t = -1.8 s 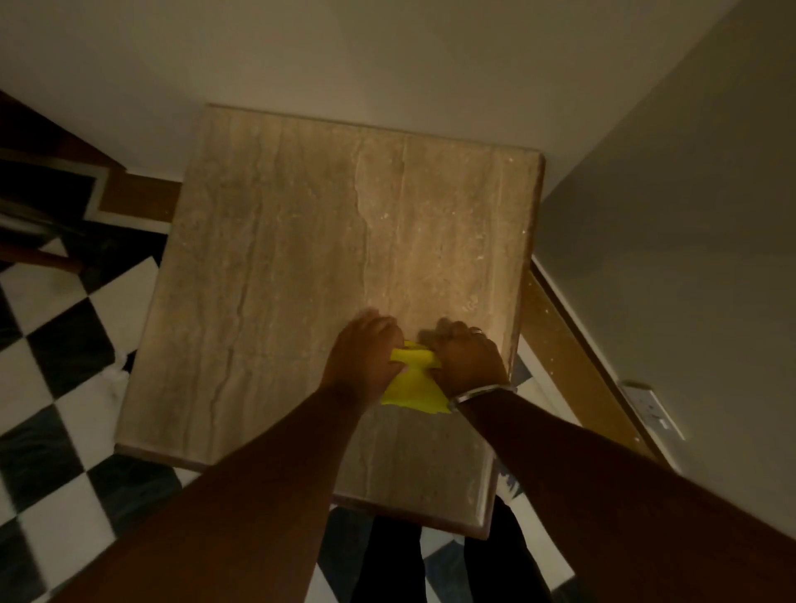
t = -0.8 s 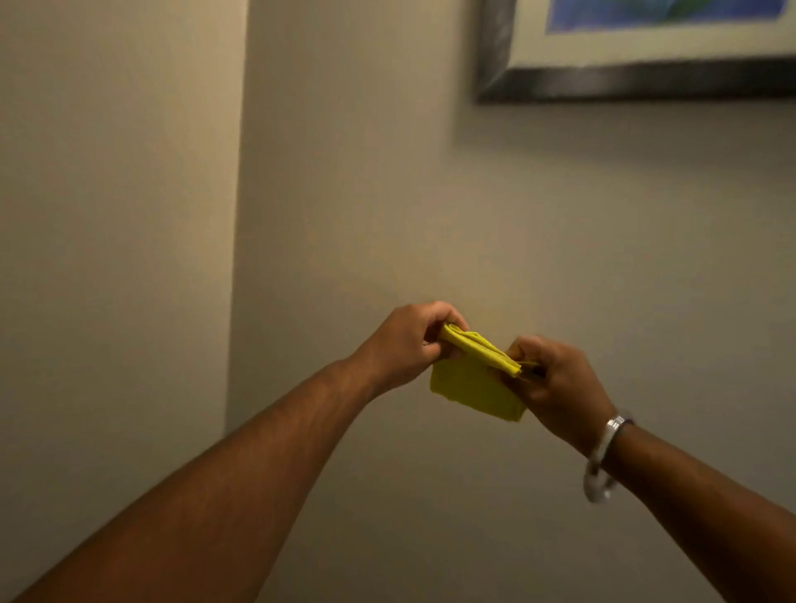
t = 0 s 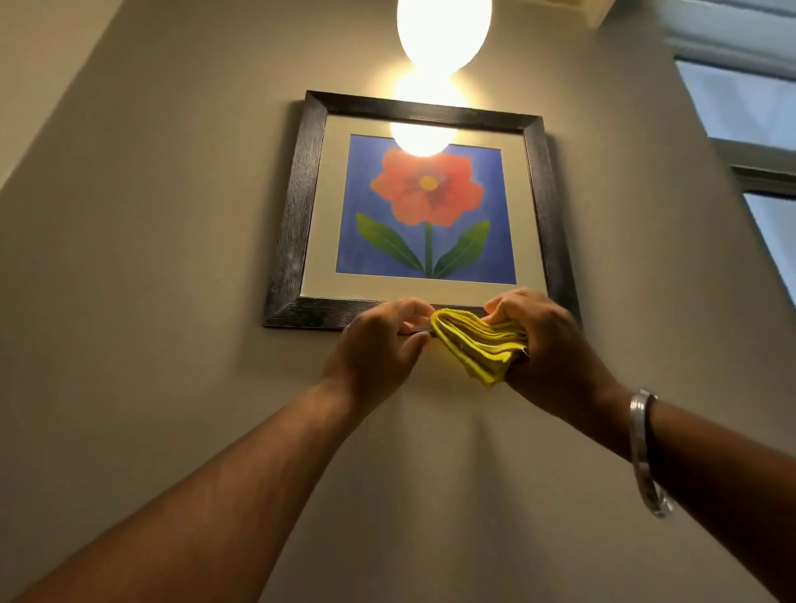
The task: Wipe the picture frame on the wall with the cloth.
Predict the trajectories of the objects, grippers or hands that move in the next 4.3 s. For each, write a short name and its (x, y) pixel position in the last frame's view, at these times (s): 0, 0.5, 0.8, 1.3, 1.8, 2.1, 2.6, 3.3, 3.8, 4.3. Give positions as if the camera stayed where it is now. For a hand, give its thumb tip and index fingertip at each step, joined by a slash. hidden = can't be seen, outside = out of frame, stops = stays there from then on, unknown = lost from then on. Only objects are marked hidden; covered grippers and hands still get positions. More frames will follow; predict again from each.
yellow cloth: (479, 343) (463, 326) (439, 320) (459, 326) (526, 314) (549, 298) (532, 230) (524, 159) (533, 189) (549, 296)
left hand: (432, 338)/(430, 307) (396, 331)/(308, 271) (387, 332)/(315, 269) (390, 332)/(332, 265) (396, 333)/(348, 265) (403, 323)/(345, 259) (398, 320)/(343, 261) (483, 324)/(463, 265) stops
right hand: (471, 349)/(490, 330) (446, 355)/(465, 293) (435, 345)/(430, 302) (475, 347)/(461, 308) (526, 332)/(507, 306) (557, 336)/(535, 286) (539, 243)/(525, 207) (532, 166)/(524, 137) (540, 194)/(530, 163) (562, 329)/(540, 277)

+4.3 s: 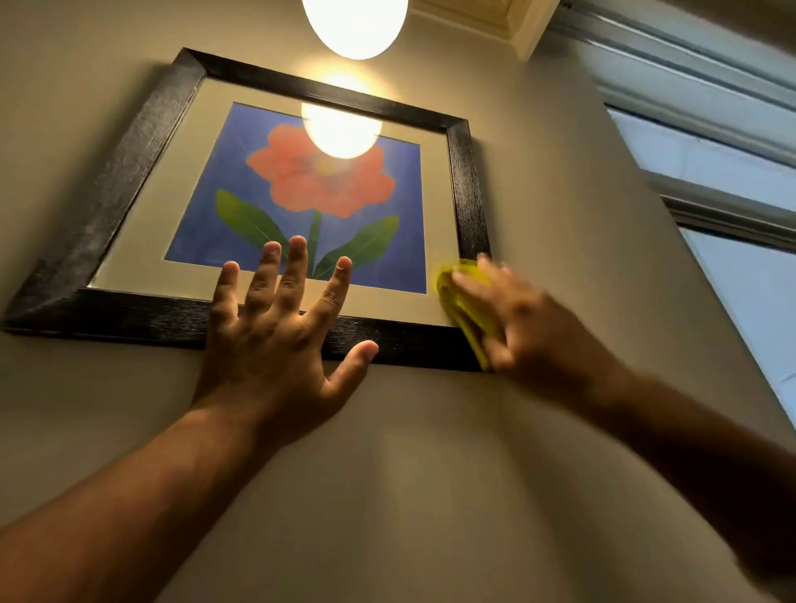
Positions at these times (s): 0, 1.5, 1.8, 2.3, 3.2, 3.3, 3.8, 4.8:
yellow cloth: (465, 303) (431, 328) (268, 319) (184, 332) (22, 274) (68, 199) (24, 267) (29, 300)
left hand: (368, 341)/(341, 258) (131, 333)/(143, 270) (113, 338)/(111, 264) (115, 356)/(110, 271) (13, 367)/outside (9, 366)/outside (13, 369)/outside (16, 367)/(12, 253)
right hand: (482, 348)/(454, 278) (439, 378)/(416, 303) (288, 362)/(261, 304) (214, 386)/(168, 326) (11, 282)/(7, 251) (73, 214)/(55, 187) (13, 261)/outside (38, 300)/(0, 295)

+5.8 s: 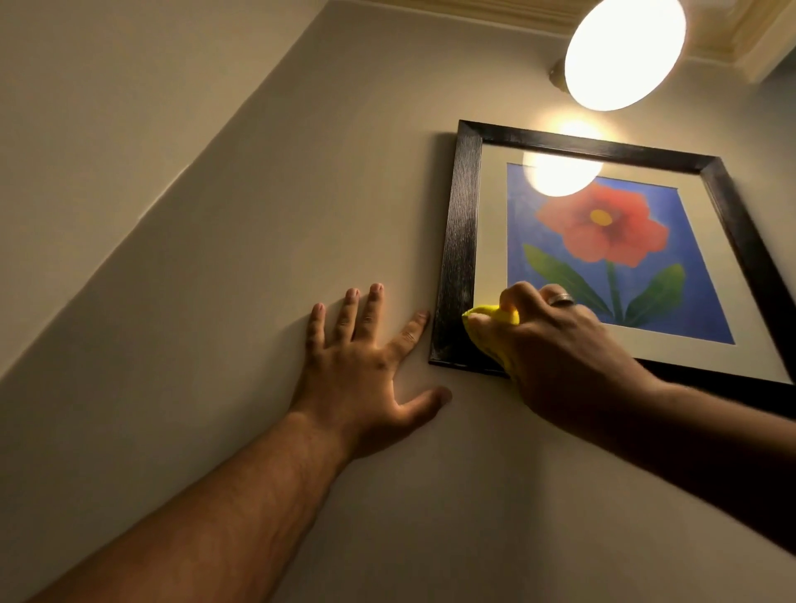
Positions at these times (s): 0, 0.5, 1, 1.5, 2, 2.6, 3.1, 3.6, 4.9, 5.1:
yellow cloth: (490, 327) (460, 294) (449, 238) (458, 156) (458, 215) (448, 306) (450, 253) (575, 360) (604, 303) (517, 305)
left hand: (446, 386)/(423, 298) (446, 387)/(433, 305) (443, 388)/(429, 302) (440, 387)/(424, 300) (438, 386)/(423, 302) (441, 385)/(428, 302) (438, 386)/(422, 303) (441, 385)/(423, 300) (444, 389)/(429, 308) (474, 383)/(441, 301)
right hand: (490, 343)/(470, 324) (468, 307)/(450, 306) (466, 278)/(447, 256) (460, 176)/(459, 168) (454, 194)/(462, 218) (440, 285)/(448, 286) (450, 241)/(458, 246) (560, 359)/(565, 338) (602, 291)/(611, 303) (524, 324)/(499, 301)

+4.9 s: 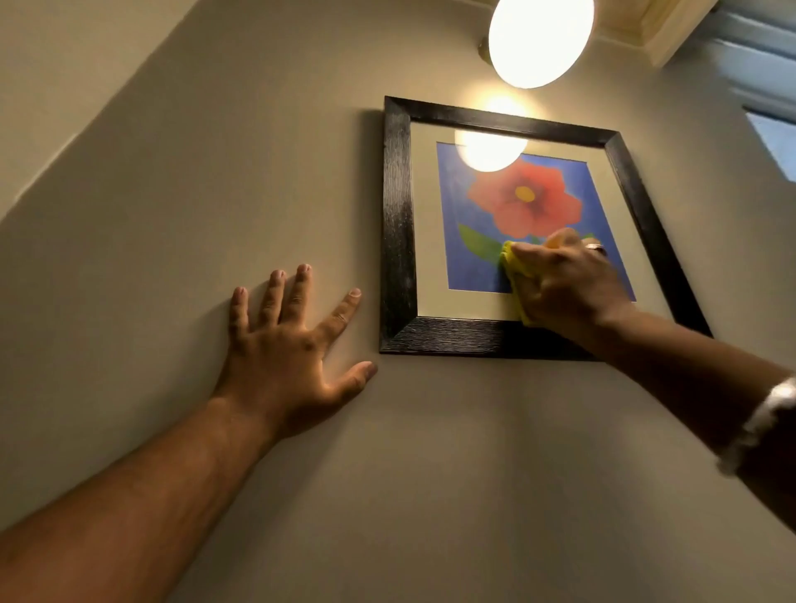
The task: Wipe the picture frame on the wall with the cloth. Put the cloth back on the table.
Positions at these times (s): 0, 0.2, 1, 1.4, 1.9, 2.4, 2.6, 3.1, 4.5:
yellow cloth: (517, 274) (440, 278) (545, 247) (465, 249) (600, 311) (626, 205) (632, 221) (601, 406) hidden
left hand: (372, 362)/(356, 284) (398, 354)/(367, 276) (424, 340)/(390, 281) (423, 339)/(391, 282) (421, 339)/(386, 284) (415, 340)/(385, 284) (417, 340)/(386, 285) (416, 348)/(387, 289) unknown
right hand: (515, 262)/(525, 273) (446, 296)/(424, 275) (545, 265)/(528, 238) (477, 273)/(455, 244) (634, 343)/(607, 307) (628, 200)/(626, 173) (631, 230)/(628, 201) (609, 444)/(581, 389) unknown

